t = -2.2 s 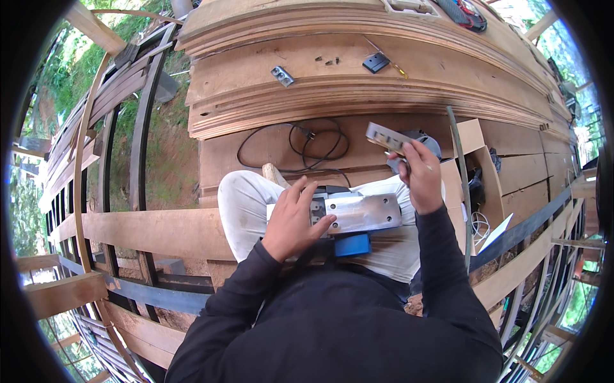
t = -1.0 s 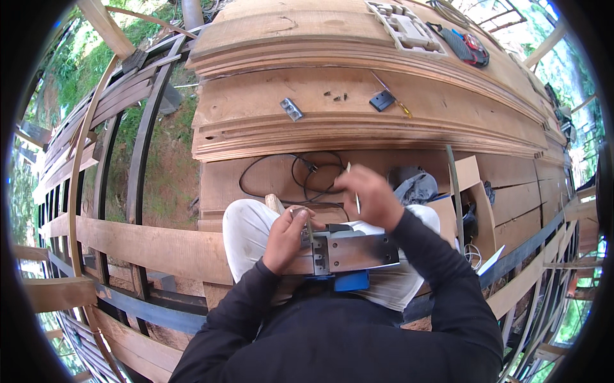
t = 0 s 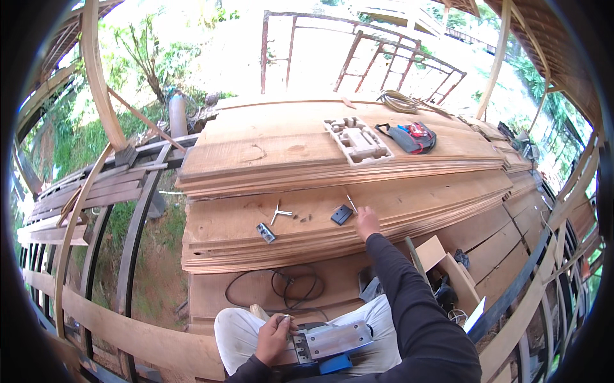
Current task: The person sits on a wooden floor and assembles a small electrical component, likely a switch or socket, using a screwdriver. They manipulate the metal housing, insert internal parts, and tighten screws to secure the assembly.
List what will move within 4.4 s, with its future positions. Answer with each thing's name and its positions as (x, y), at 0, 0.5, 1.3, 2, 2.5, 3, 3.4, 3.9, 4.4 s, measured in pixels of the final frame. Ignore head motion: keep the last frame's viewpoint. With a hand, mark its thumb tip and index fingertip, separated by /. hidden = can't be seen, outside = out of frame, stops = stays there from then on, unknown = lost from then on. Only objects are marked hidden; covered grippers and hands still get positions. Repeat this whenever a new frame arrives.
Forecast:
metal planer blade with brass-coloured holder plate: (286, 321) (268, 327) (278, 327) (284, 339) (290, 337) (283, 334) stops
long screwdriver with yellow handle: (355, 208) (362, 264) (331, 363) (320, 357) (322, 362) (314, 359) (319, 360) stops
left hand: (285, 321)/(290, 322) (273, 328)/(279, 323) (283, 334)/(284, 316) (275, 333)/(292, 323) (286, 336)/(295, 326) (276, 334)/(285, 324) (282, 336)/(292, 324) (284, 338)/(292, 326) (279, 335)/(287, 322)
right hand: (355, 216)/(357, 212) (363, 273)/(358, 269) (350, 374)/(341, 362) (346, 373)/(333, 360) (342, 376)/(326, 363) (337, 375)/(327, 356) (345, 376)/(332, 360) (343, 375)/(326, 358) (347, 368)/(335, 356)

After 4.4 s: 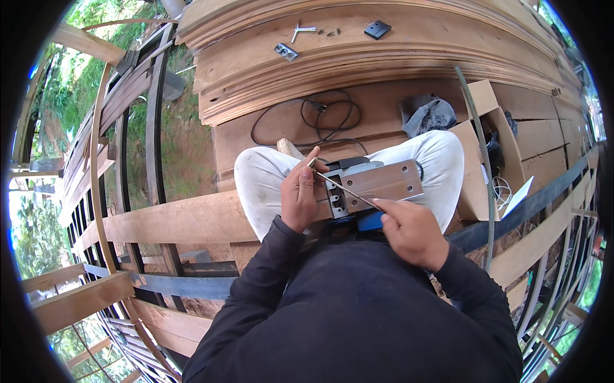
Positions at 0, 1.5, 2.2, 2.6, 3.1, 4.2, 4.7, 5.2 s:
metal planer blade with brass-coloured holder plate: (316, 166) (318, 172) (313, 167) (306, 169) (302, 170) (337, 184) (324, 132) (271, 134)
long screwdriver with yellow handle: (359, 197) (354, 196) (360, 197) (353, 203) (363, 192) (383, 138) (372, 135) (374, 135)
left hand: (307, 166)/(318, 150) (318, 180)/(327, 154) (313, 173)/(323, 149) (299, 156)/(316, 143) (293, 155)/(311, 147) (335, 163)/(336, 164) (318, 123)/(323, 113) (277, 126)/(279, 112)
right hand: (390, 216)/(376, 197) (379, 214)/(361, 188) (390, 219)/(370, 199) (381, 228)/(367, 209) (382, 214)/(377, 206) (395, 162)/(398, 161) (388, 161)/(390, 160) (388, 161)/(390, 159)

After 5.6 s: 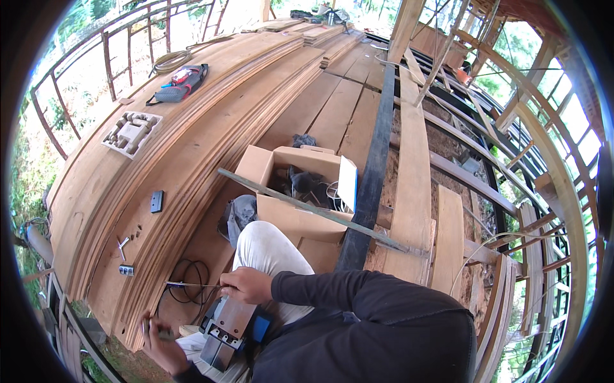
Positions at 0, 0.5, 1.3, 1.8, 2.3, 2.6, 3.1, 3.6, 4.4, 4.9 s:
metal planer blade with brass-coloured holder plate: (157, 331) (182, 296) (188, 301) (187, 301) (187, 302) (199, 300) (196, 298) (188, 299) stops
long screwdriver with yellow handle: (203, 285) (219, 290) (227, 299) (230, 302) (234, 307) (241, 310) (238, 308) (232, 303) (214, 298) (219, 299)
left hand: (149, 323)/(146, 312) (172, 288)/(179, 291) (163, 289)/(185, 292) (166, 290)/(189, 294) (166, 292)/(190, 295) (186, 287)/(202, 296) (195, 285)/(207, 294) (185, 286)/(198, 291) (158, 295)/(185, 289) (161, 295)/(189, 290)
right hand: (226, 291)/(227, 287) (229, 290)/(230, 285) (256, 304)/(235, 296) (255, 306)/(236, 301) (254, 311)/(236, 306) (256, 312)/(240, 310) (253, 309)/(243, 316) (249, 304)/(234, 297) (237, 298)/(222, 293) (240, 300)/(227, 295)

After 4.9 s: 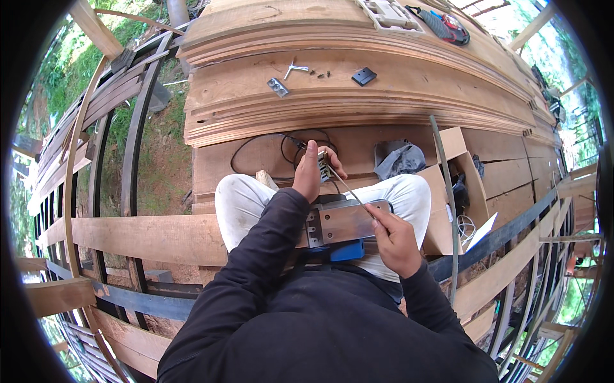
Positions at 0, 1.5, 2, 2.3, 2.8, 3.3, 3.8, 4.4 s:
metal planer blade with brass-coloured holder plate: (323, 167) (334, 177) (330, 173) (326, 168) (319, 167) (322, 166) (349, 168) (356, 168)
long screwdriver with yellow handle: (360, 201) (355, 207) (360, 195) (369, 188) (365, 182) (370, 184) (353, 149) (372, 152)
left hand: (308, 139)/(333, 163) (330, 153)/(338, 177) (327, 151)/(337, 173) (321, 144)/(337, 166) (307, 137)/(333, 158) (315, 139)/(336, 147) (343, 148)/(362, 156) (354, 175)/(357, 174)
right hand: (377, 222)/(370, 207) (370, 230)/(357, 215) (383, 221)/(371, 195) (391, 206)/(385, 189) (388, 199)/(389, 192) (377, 207)/(374, 203) (346, 179)/(344, 179) (363, 182)/(361, 176)

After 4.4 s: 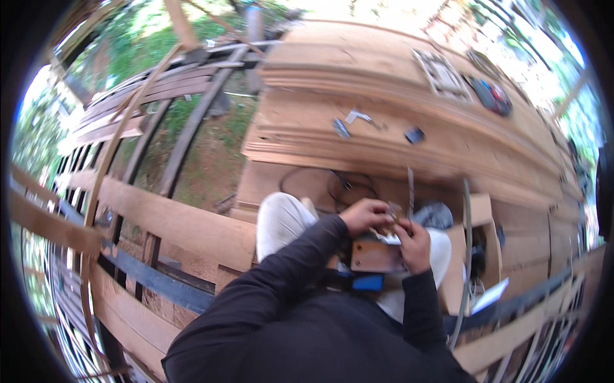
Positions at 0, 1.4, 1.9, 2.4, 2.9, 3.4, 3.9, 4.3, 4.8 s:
metal planer blade with brass-coloured holder plate: (393, 214) (386, 205) (386, 203) (383, 200) (383, 201) (378, 205) (382, 206) (380, 208) (385, 203)
long screwdriver with yellow handle: (411, 203) (401, 250) (404, 246) (407, 243) (408, 245) (414, 231) (382, 187) stops
left hand: (390, 219)/(392, 220) (386, 211)/(390, 203) (384, 210)/(389, 199) (382, 208)/(386, 198) (382, 208)/(386, 198) (378, 204)/(386, 197) (381, 209)/(386, 199) stops
right hand: (396, 227)/(396, 223) (408, 271)/(401, 272) (410, 273)/(410, 266) (417, 268)/(418, 262) (413, 267)/(417, 261) (414, 254)/(418, 255) (387, 205)/(391, 210) stops

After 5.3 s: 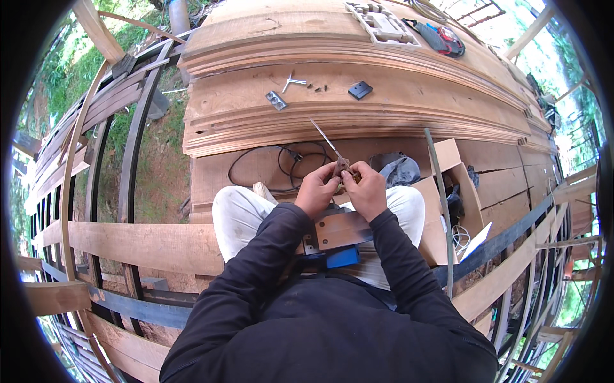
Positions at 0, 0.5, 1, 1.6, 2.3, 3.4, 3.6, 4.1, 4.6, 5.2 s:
long screwdriver with yellow handle: (336, 151) (336, 150) (357, 149) (341, 82) (355, 75) (331, 161) stops
left hand: (339, 178)/(345, 165) (338, 177)/(344, 165) (335, 174)/(340, 164) (337, 177)/(343, 170) (326, 170)/(336, 165) (329, 178)/(340, 167) stops
right hand: (346, 175)/(351, 173) (348, 174)/(349, 170) (349, 172)/(350, 171) (351, 99)/(352, 99) (353, 91)/(353, 97) (341, 185)/(342, 186) stops

